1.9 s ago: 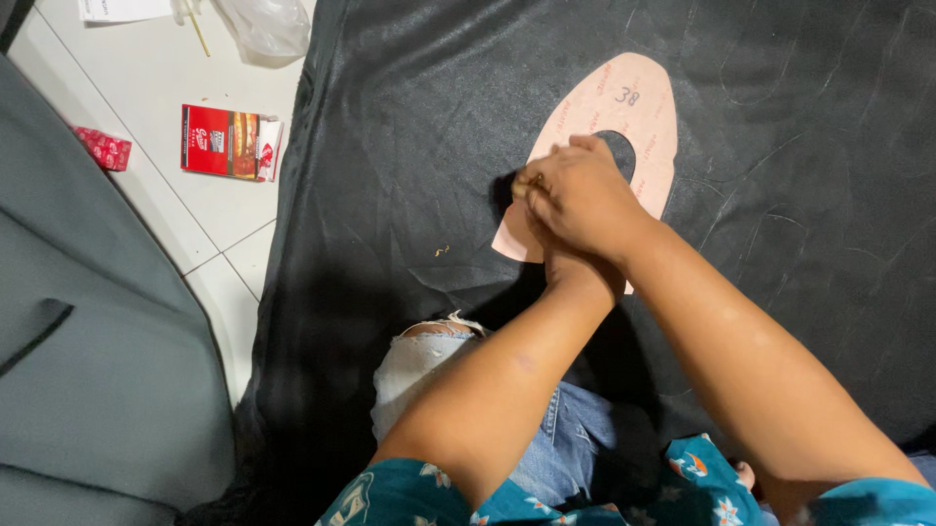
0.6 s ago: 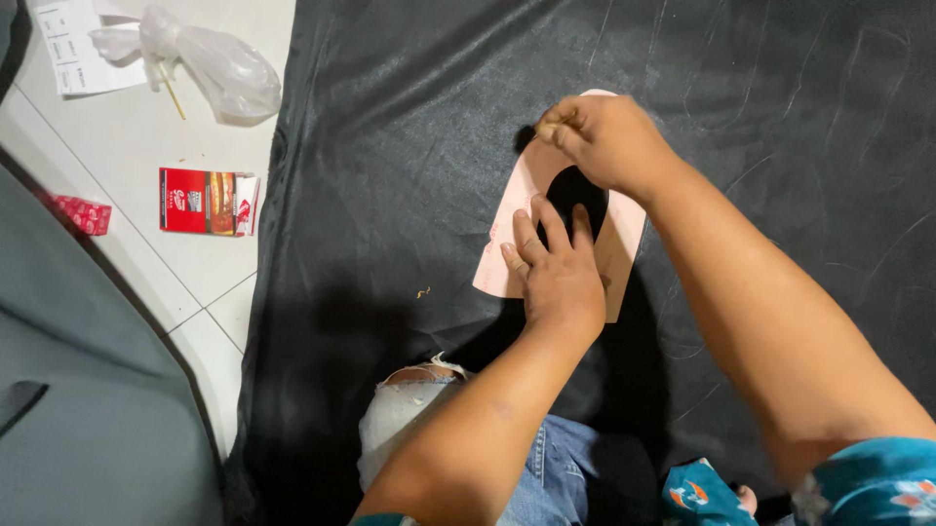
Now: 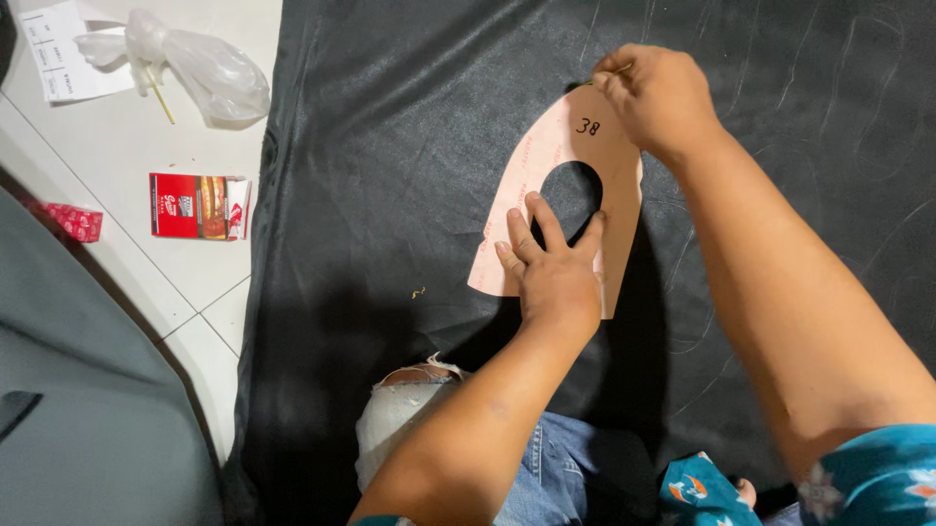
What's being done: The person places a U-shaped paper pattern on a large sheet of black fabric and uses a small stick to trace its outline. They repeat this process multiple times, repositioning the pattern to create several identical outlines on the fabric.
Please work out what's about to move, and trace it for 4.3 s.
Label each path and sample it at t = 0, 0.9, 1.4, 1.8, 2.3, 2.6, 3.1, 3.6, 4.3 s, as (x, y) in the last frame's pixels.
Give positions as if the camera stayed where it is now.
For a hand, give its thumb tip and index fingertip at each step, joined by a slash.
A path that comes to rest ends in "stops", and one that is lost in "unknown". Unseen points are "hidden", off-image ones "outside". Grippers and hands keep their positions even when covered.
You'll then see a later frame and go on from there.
thin gold tracing stick: (614, 72) (642, 75) (668, 123) (665, 194) (640, 262) (647, 246) (630, 321) (654, 219) (632, 321)
right hand: (584, 65)/(586, 59) (618, 64)/(618, 61) (653, 112)/(649, 114) (662, 188)/(658, 184) (656, 258)/(650, 256) (662, 253)/(653, 247) (645, 335)/(637, 326) (668, 212)/(660, 211) (644, 335)/(638, 327)

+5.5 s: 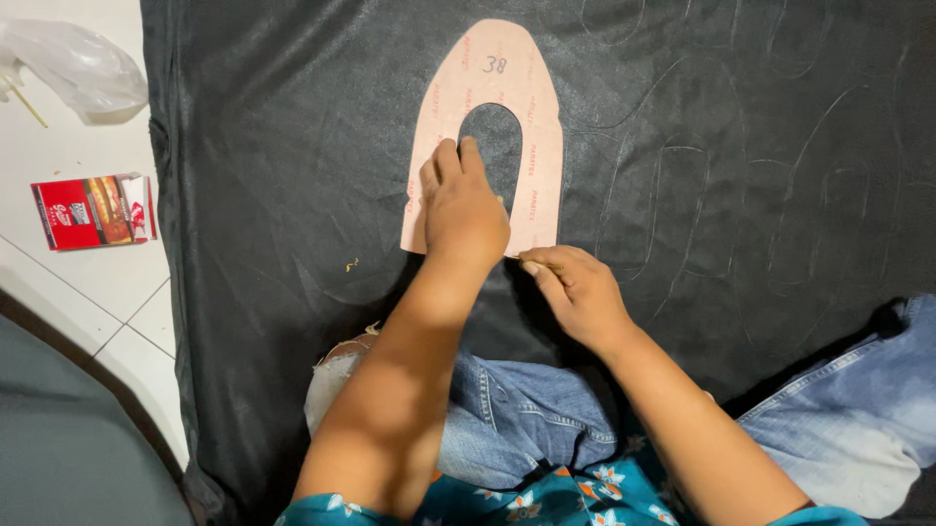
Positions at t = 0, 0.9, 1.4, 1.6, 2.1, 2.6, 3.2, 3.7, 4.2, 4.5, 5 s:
thin gold tracing stick: (518, 259) (519, 248) (525, 210) (530, 179) (536, 146) (548, 117) (530, 88) (471, 110) (465, 125) (462, 209) (459, 247)
left hand: (495, 201)/(465, 139) (478, 186)/(461, 145) (474, 185)/(457, 140) (472, 181)/(458, 139) (467, 171)/(456, 129) (463, 169)/(452, 129) (457, 159)/(442, 120) (442, 124)/(425, 114) (433, 106)/(421, 115) stops
right hand: (536, 269)/(529, 259) (530, 252)/(525, 243) (532, 215)/(532, 209) (537, 189)/(537, 184) (538, 146)/(540, 144) (539, 116)/(541, 116) (522, 81)/(523, 83) (477, 114)/(475, 107) (473, 129)/(470, 122) (475, 221)/(466, 215) (472, 258)/(463, 250)

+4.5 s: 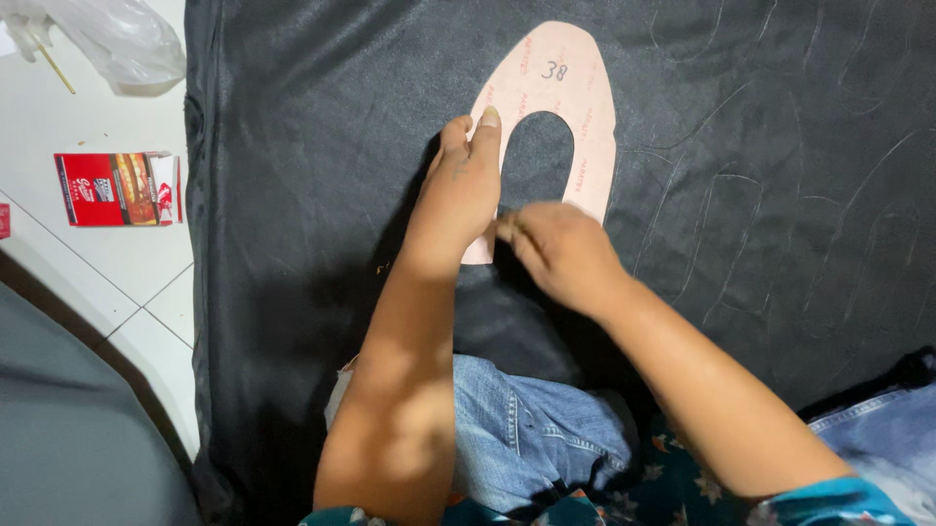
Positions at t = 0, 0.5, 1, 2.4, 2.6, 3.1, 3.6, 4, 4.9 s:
thin gold tracing stick: (503, 224) (497, 263) (505, 227) (471, 273) (481, 270) (459, 272) (468, 269) (489, 269) (492, 266)
right hand: (515, 237)/(506, 230) (509, 276)/(501, 266) (519, 242)/(512, 233) (486, 287)/(476, 273) (496, 285)/(488, 271) (468, 278)/(459, 265) (481, 283)/(476, 270) (505, 282)/(498, 269) (503, 278)/(498, 267)

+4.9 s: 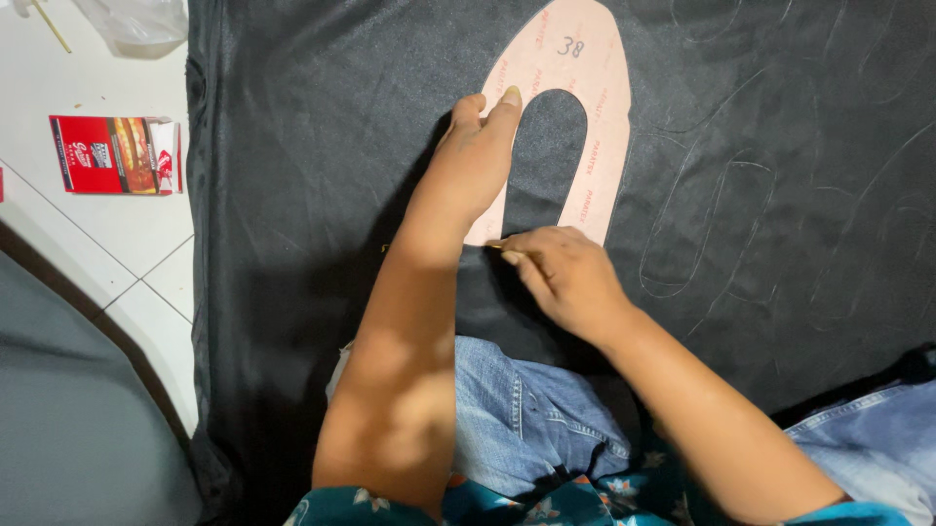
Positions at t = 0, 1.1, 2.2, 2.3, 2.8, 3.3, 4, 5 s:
U-shaped pink paper pattern: (563, 69) (563, 69) (547, 5) (556, 71) (584, 354) (525, 321) (491, 308) (489, 253)
thin gold tracing stick: (499, 247) (603, 96) (665, 281) (671, 300) (661, 315) (588, 291) hidden outside
left hand: (512, 93)/(475, 96) (516, 122)/(474, 97) (463, 205)/(465, 173) (458, 230)/(464, 212) (470, 230)/(471, 189) (354, 234)/(328, 170) (325, 240)/(291, 180) (324, 232)/(291, 176)
right hand: (509, 259)/(505, 248) (593, 96)/(595, 91) (649, 277)/(630, 256) (655, 296)/(629, 280) (629, 309)/(613, 300) (546, 300)/(575, 277) (528, 275)/(542, 292) outside

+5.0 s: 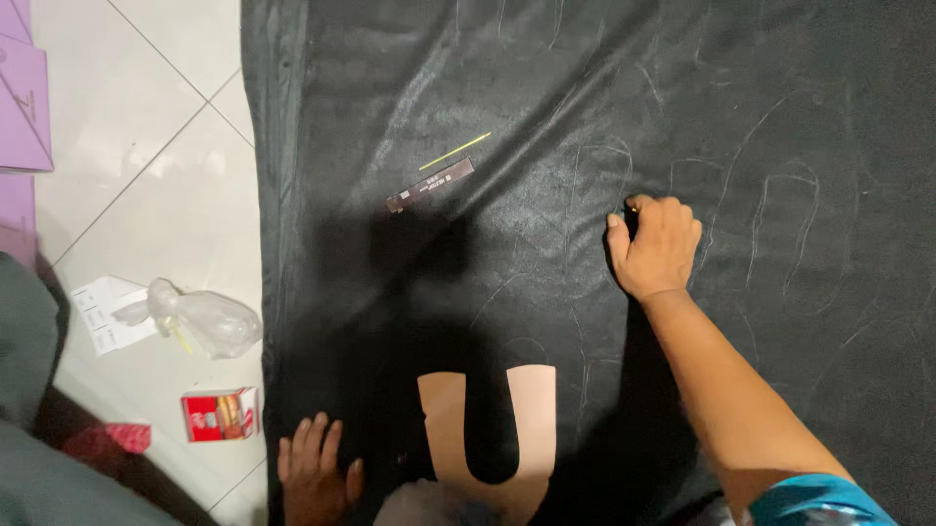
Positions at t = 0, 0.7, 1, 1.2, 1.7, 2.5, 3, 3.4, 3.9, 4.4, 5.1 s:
U-shaped pink paper pattern: (496, 498) (496, 498) (496, 498) (496, 498) (496, 498) (516, 417) (449, 458) (499, 337) (514, 325) stops
thin gold tracing stick: (632, 209) (624, 224) (623, 226) (622, 231) (628, 228) (583, 359) (554, 398) (625, 274) (625, 251) stops
thin yellow-gold stick: (455, 150) (455, 150) (455, 150) (455, 150) (455, 150) (455, 150) (455, 150) (455, 150) (438, 134) (419, 270) (419, 270)
slim dark brown box: (430, 186) (430, 186) (430, 186) (430, 186) (430, 186) (430, 186) (430, 186) (387, 141) (356, 216) (324, 292) (324, 292)
large black fabric sheet: (592, 270) (580, 225) (578, 230) (602, 265) (602, 265) (602, 265) (602, 265) (602, 265) (602, 265) (602, 265) (630, 195)
left hand: (362, 447)/(336, 410) (307, 128)/(282, 132) (323, 147)/(281, 126) (390, 194)/(356, 158) (387, 204)/(352, 168) (375, 181)/(349, 153) (463, 154)/(466, 120) (373, 177)/(391, 145) (424, 154)/(424, 141) (384, 114)/(387, 94) (362, 29)/outside
right hand: (610, 216)/(629, 198) (603, 233)/(622, 215) (602, 235)/(619, 215) (604, 238)/(620, 219) (610, 236)/(625, 214) (546, 358)/(588, 354) (512, 377)/(528, 386) (599, 252)/(615, 260) (595, 237)/(607, 244) stops

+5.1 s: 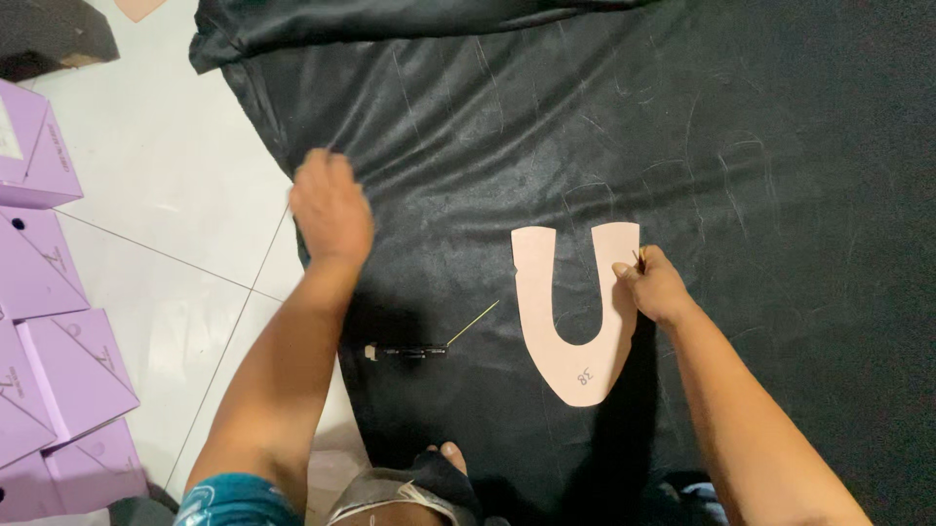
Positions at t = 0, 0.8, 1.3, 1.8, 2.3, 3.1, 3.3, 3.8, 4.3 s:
U-shaped pink paper pattern: (582, 361) (580, 355) (578, 359) (608, 372) (658, 306) (490, 347) (484, 439) (466, 375) (494, 386)
thin gold tracing stick: (639, 262) (640, 263) (655, 262) (769, 394) (831, 419) (669, 336) (606, 312) hidden hidden
thin yellow-gold stick: (472, 323) (472, 323) (472, 323) (472, 323) (472, 323) (472, 323) (472, 323) (473, 405) (485, 440)
large black fabric sheet: (614, 205) (628, 220) stops
left hand: (360, 183)/(345, 156) (394, 173)/(386, 132) (489, 336)/(494, 292) (512, 305)/(515, 262) (510, 314)/(509, 269) (422, 300)/(445, 294) (444, 322)/(462, 309) (418, 313)/(424, 295) (444, 327)/(442, 311)
right hand: (611, 258)/(622, 259) (612, 263)/(622, 264) (630, 257)/(629, 260) (753, 384)/(744, 388) (795, 398)/(792, 394) (651, 333)/(648, 334) (590, 308)/(585, 295) (495, 411)/(494, 399) (514, 430)/(519, 423)

